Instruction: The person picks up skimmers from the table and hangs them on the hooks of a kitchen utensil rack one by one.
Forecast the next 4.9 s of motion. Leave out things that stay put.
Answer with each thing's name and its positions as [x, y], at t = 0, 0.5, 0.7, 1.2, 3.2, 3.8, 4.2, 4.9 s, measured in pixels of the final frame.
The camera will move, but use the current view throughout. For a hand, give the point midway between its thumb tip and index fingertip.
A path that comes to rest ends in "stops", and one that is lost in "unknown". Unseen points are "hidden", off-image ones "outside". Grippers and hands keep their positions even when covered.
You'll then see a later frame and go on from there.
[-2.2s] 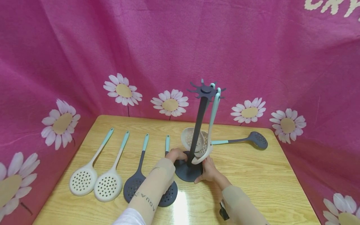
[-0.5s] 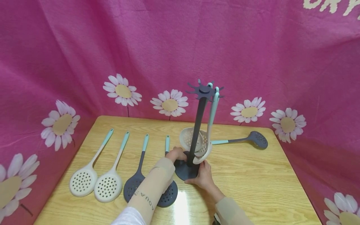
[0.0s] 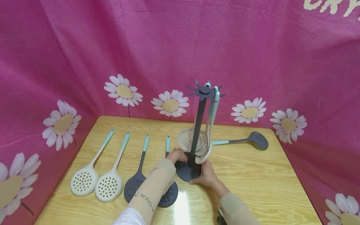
left hand: [23, 159] [28, 162] [26, 161] [28, 161] [184, 161] [186, 129] [191, 104] [198, 103]
right hand: [195, 165] [196, 165] [196, 164] [196, 164] [209, 160] [227, 143] [232, 138] [232, 139]

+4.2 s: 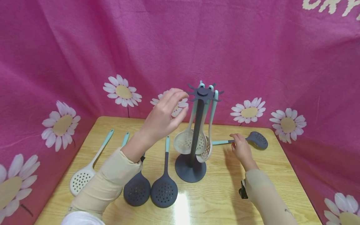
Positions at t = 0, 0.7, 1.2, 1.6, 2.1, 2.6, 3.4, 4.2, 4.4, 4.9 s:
dark gray skimmer with mint handle: [247, 139] [247, 139] [247, 139] [247, 139] [247, 139] [247, 141] [248, 139] [240, 135] [235, 133] [237, 133]
right hand: [231, 138] [231, 139] [226, 138] [225, 138] [222, 141] [222, 143] [225, 137] [225, 121] [229, 119] [233, 113]

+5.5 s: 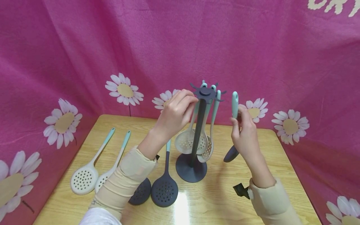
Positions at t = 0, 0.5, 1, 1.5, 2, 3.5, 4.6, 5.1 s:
dark gray skimmer with mint handle: [236, 134] [231, 136] [227, 137] [222, 138] [215, 138] [210, 139] stops
right hand: [232, 113] [226, 117] [222, 118] [217, 119] [212, 119] [227, 101] [223, 93] [224, 94]

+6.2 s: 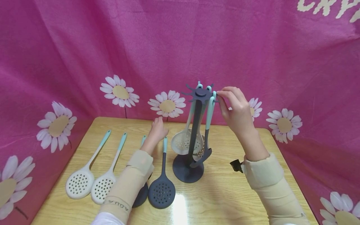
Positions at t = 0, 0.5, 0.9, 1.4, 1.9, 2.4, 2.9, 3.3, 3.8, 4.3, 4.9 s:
dark gray skimmer with mint handle: [163, 174] [163, 174] [163, 174] [163, 174] [163, 174] [162, 173] [159, 164] [159, 154] [158, 137] [163, 124] [166, 120]
left hand: [168, 123] [24, 166] [26, 159] [30, 163] [31, 161] [26, 164] [167, 139] [167, 127] [171, 111] [178, 108] [181, 106]

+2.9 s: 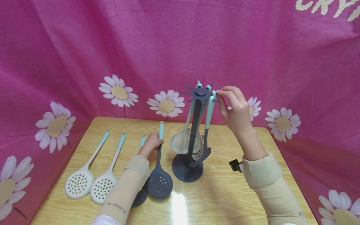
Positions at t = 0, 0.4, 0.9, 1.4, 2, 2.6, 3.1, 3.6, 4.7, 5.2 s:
dark gray skimmer with mint handle: [159, 164] [158, 153] [157, 136] [162, 123] [165, 120] [172, 119] [176, 121] stops
left hand: [166, 139] [166, 126] [170, 111] [177, 107] [180, 105] [184, 108] [186, 110] [187, 109] [175, 106] [159, 118]

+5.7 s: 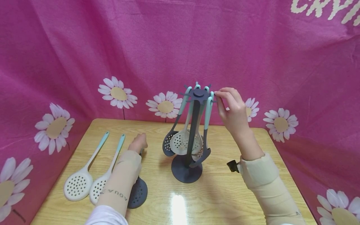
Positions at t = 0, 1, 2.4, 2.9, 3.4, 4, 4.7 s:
dark gray skimmer with mint handle: [137, 175] [137, 175] hidden [142, 143] [148, 128] [156, 126] [160, 128]

